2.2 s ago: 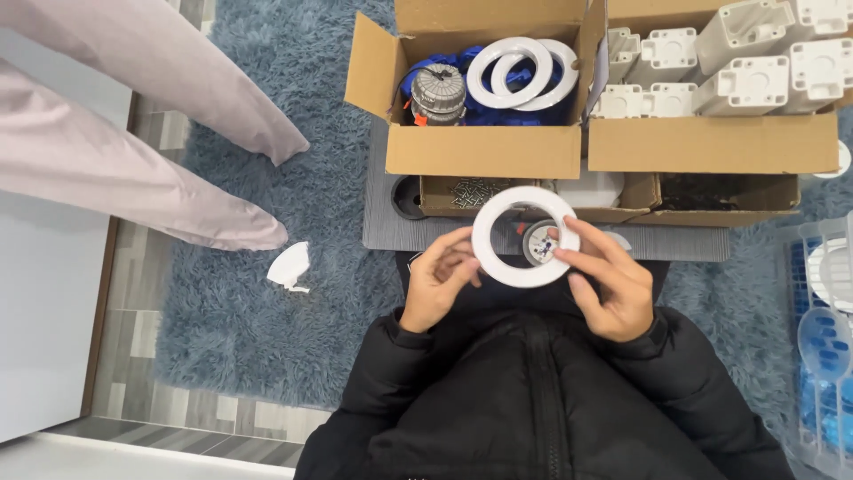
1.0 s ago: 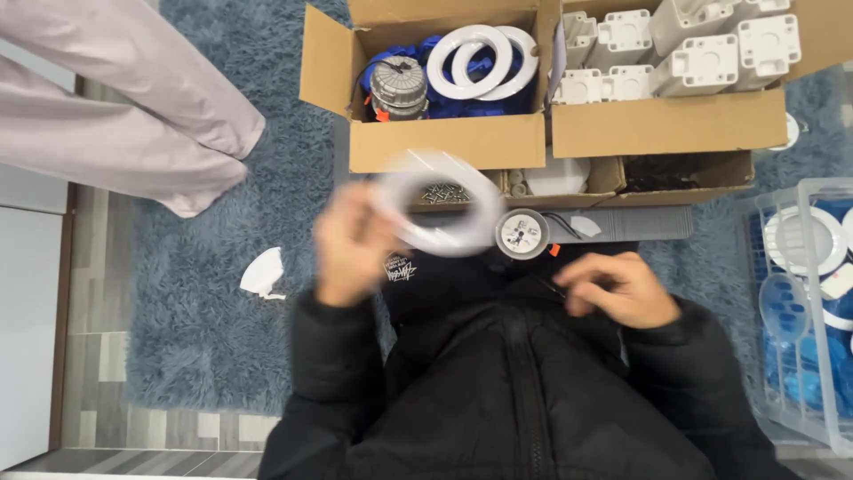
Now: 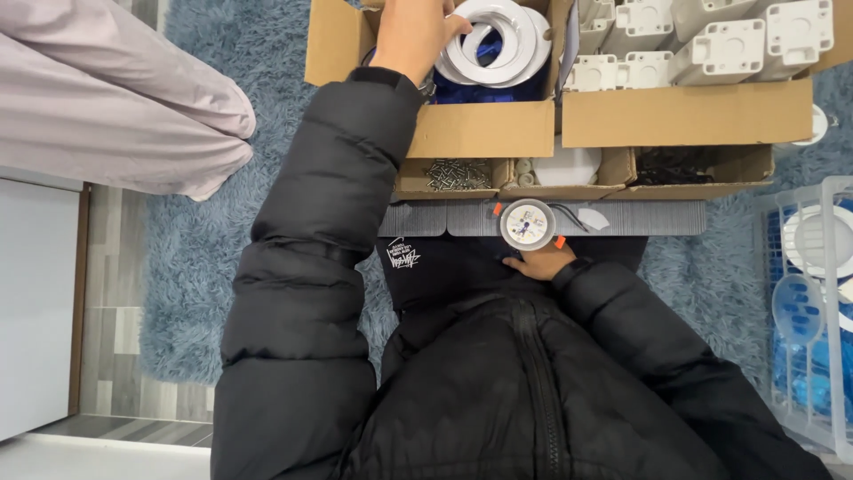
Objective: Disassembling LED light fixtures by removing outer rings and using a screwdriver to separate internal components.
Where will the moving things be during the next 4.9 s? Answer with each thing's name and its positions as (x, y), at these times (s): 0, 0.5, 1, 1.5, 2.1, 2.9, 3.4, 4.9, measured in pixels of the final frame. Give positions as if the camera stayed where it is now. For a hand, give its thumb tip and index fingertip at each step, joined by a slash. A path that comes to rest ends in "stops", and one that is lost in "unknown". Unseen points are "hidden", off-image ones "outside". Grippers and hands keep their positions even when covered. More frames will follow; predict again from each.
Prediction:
orange-handled screwdriver: hidden hidden (530, 292) (657, 254) (599, 215) (570, 209) (576, 205) (563, 241)
left hand: (466, 20)/(438, 25) (505, 205)/(503, 185) (519, 250)/(487, 198) (550, 255)/(513, 207) (549, 253)/(508, 206) (546, 249)/(503, 201) stops
right hand: (504, 263)/(516, 234) (485, 257)/(494, 250) (537, 304)/(533, 287) (683, 263)/(722, 242) (618, 224)/(662, 206) (559, 217)/(594, 187) (576, 209)/(609, 183) (575, 261)/(586, 255)

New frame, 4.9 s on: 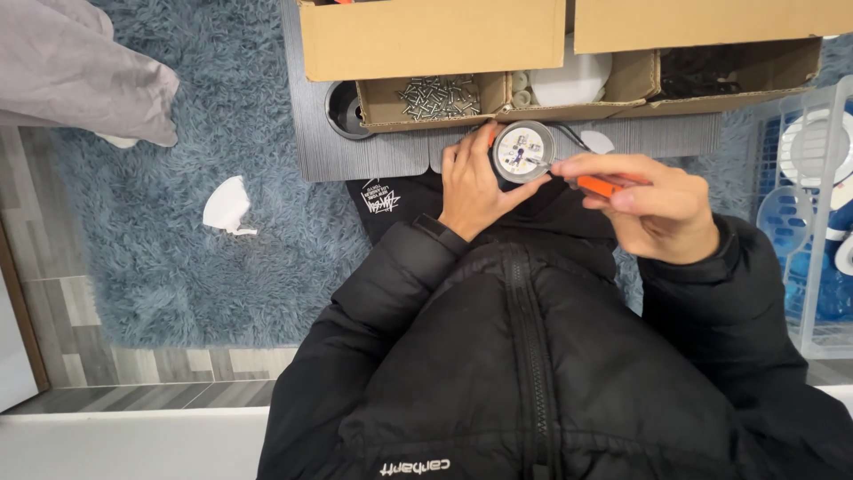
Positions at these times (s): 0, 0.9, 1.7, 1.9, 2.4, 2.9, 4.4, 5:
round gray LED fixture with orange clips: (522, 152) (522, 151) (522, 150) (520, 150) (521, 155) (471, 200) (388, 179) (401, 169)
orange-handled screwdriver: (580, 180) (608, 151) (579, 150) (556, 164) (613, 191) (544, 224) (597, 185) (542, 216)
left hand: (547, 178)/(493, 128) (545, 177)/(492, 127) (542, 177)/(489, 127) (541, 179)/(489, 126) (540, 184)/(490, 128) (491, 225)/(440, 137) (366, 197)/(384, 127) (392, 198)/(384, 118)
right hand: (591, 203)/(613, 199) (602, 170)/(688, 133) (594, 170)/(632, 152) (574, 184)/(578, 182) (633, 207)/(696, 196) (553, 245)/(527, 218) (633, 233)/(612, 184) (576, 245)/(560, 221)

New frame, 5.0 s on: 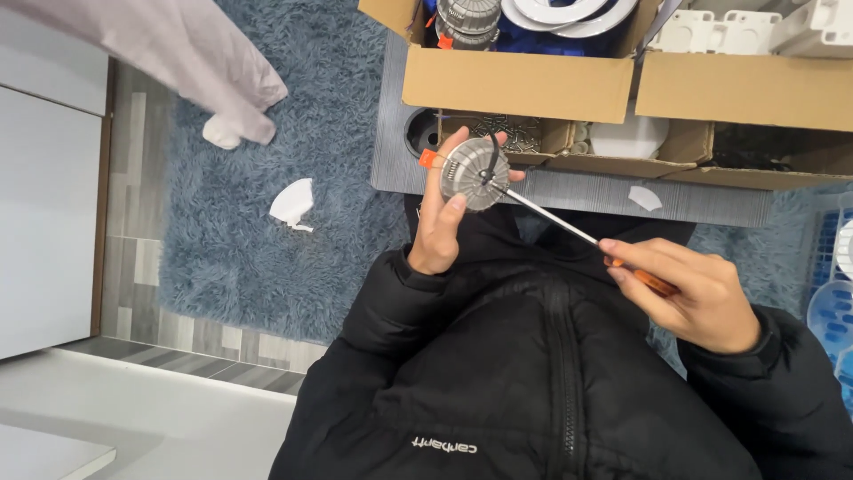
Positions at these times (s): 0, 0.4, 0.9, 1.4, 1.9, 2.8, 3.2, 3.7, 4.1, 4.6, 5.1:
round gray LED fixture with orange clips: (476, 173) (477, 180) (481, 177) (476, 178) (446, 161) (458, 166) (457, 167) (469, 168) (454, 169) (472, 181) (545, 209)
orange-handled screwdriver: (590, 241) (595, 240) (598, 235) (591, 235) (593, 235) (589, 231) (588, 229) (580, 227) (583, 236) (593, 260) hidden
left hand: (464, 196)/(468, 132) (473, 204)/(473, 139) (480, 197)/(489, 145) (480, 193)/(487, 149) (451, 182)/(449, 131) (465, 185)/(462, 134) (467, 181)/(463, 132) (475, 185)/(486, 143) (466, 179)/(467, 133) (481, 191)/(476, 137) (540, 218)/(540, 162)
right hand: (619, 273)/(607, 247) (626, 272)/(611, 243) (622, 266)/(606, 237) (609, 267)/(600, 237) (609, 261)/(605, 237) (605, 254)/(601, 232) (605, 253)/(600, 231) (596, 251)/(589, 226) (598, 261)/(591, 239) (587, 267)/(582, 257) (557, 241)/(551, 232)

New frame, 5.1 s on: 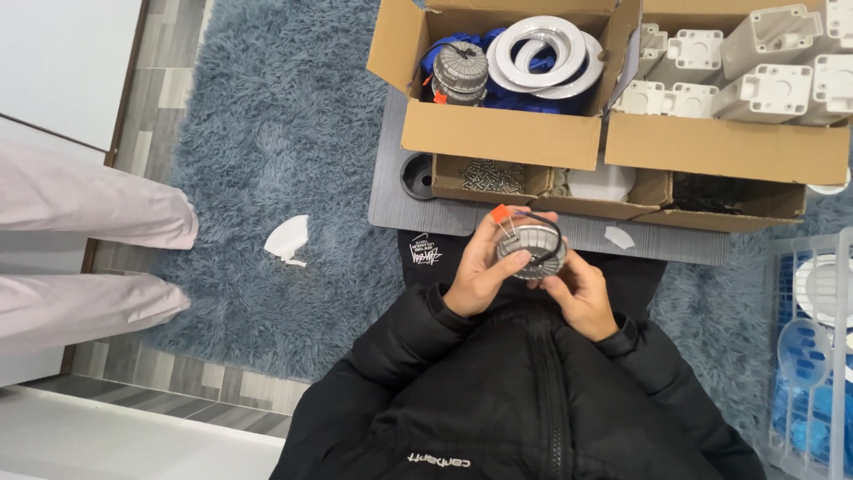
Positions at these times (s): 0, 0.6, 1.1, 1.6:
round gray LED fixture with orange clips: (530, 248) (528, 250) (536, 261) (539, 267)
left hand: (526, 255)/(526, 205) (528, 257)/(528, 226) (539, 274)/(535, 235) (536, 277)/(539, 258)
right hand: (542, 278)/(536, 270) (546, 266)/(536, 290) (544, 277)/(547, 280) (546, 279)/(547, 282)

